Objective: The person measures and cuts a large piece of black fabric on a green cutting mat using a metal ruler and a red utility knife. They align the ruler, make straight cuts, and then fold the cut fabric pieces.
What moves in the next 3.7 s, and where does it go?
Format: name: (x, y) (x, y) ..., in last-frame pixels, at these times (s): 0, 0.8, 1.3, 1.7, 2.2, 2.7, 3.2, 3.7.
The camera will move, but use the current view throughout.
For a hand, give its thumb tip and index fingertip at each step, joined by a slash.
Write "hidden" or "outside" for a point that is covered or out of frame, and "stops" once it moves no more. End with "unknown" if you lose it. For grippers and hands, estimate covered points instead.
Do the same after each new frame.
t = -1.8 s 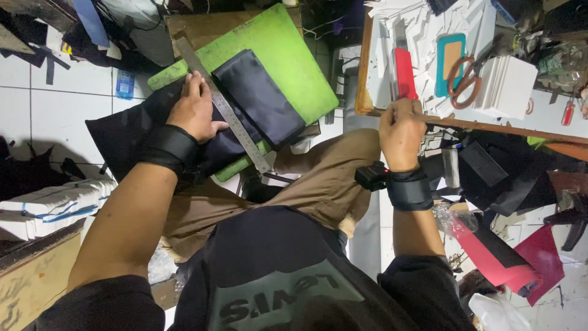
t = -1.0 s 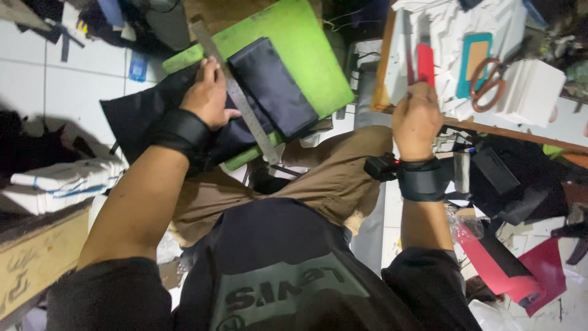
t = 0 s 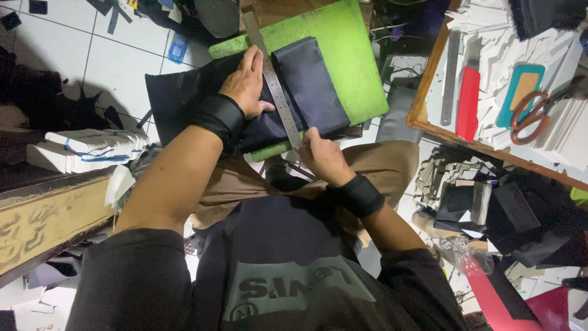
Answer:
long metal ruler: (273, 81) (336, 75) (329, 74) (316, 70) stops
large black fabric: (202, 103) (218, 105) (215, 111) (217, 113) (227, 127) (233, 122) (237, 104) (219, 72)
left hand: (273, 110)/(258, 50) (260, 86)/(253, 68) (250, 74)/(252, 60) (250, 70)/(249, 60) (250, 88)/(248, 69) (252, 84)/(249, 54) (227, 116)/(179, 26) (200, 137)/(169, 98)
right hand: (299, 147)/(310, 140) (361, 129)/(362, 126) (352, 133)/(364, 122) (352, 130)/(364, 119) (278, 129)/(290, 90) (265, 129)/(271, 121) (268, 94)/(265, 94) (206, 25)/(197, 25)

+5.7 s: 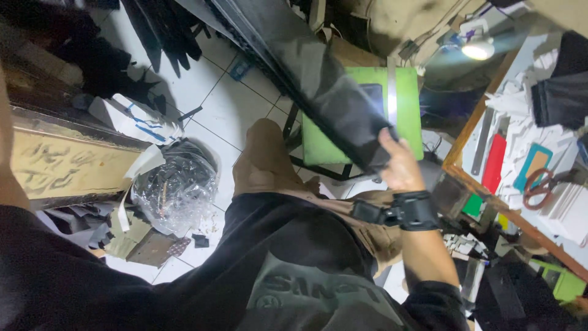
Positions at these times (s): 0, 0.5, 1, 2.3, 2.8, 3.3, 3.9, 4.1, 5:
large black fabric: (299, 64) (240, 60) (183, 80) (313, 117) (318, 110) (316, 115) (334, 98) (315, 103) (298, 123)
right hand: (385, 129)/(378, 128) (309, 125)/(301, 132) (313, 57)/(306, 23) (349, 73)/(343, 61) (359, 43)/(339, 35) (344, 72)/(344, 64) (375, 50)/(361, 24) (372, 57)/(362, 36) (325, 109)/(314, 77)

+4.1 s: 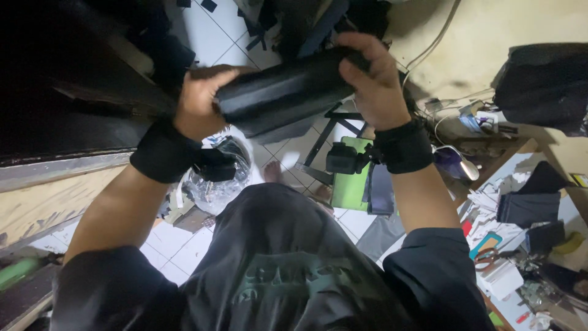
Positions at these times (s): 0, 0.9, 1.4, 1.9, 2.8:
large black fabric: (285, 94) (264, 107) (260, 91) (298, 70) (278, 136)
left hand: (249, 104)/(250, 74) (255, 109)/(262, 80) (250, 135)/(237, 98) (262, 146)/(261, 136) (288, 142)/(288, 135)
right hand: (346, 67)/(343, 45) (294, 102)/(289, 69) (287, 77)/(311, 57) unknown

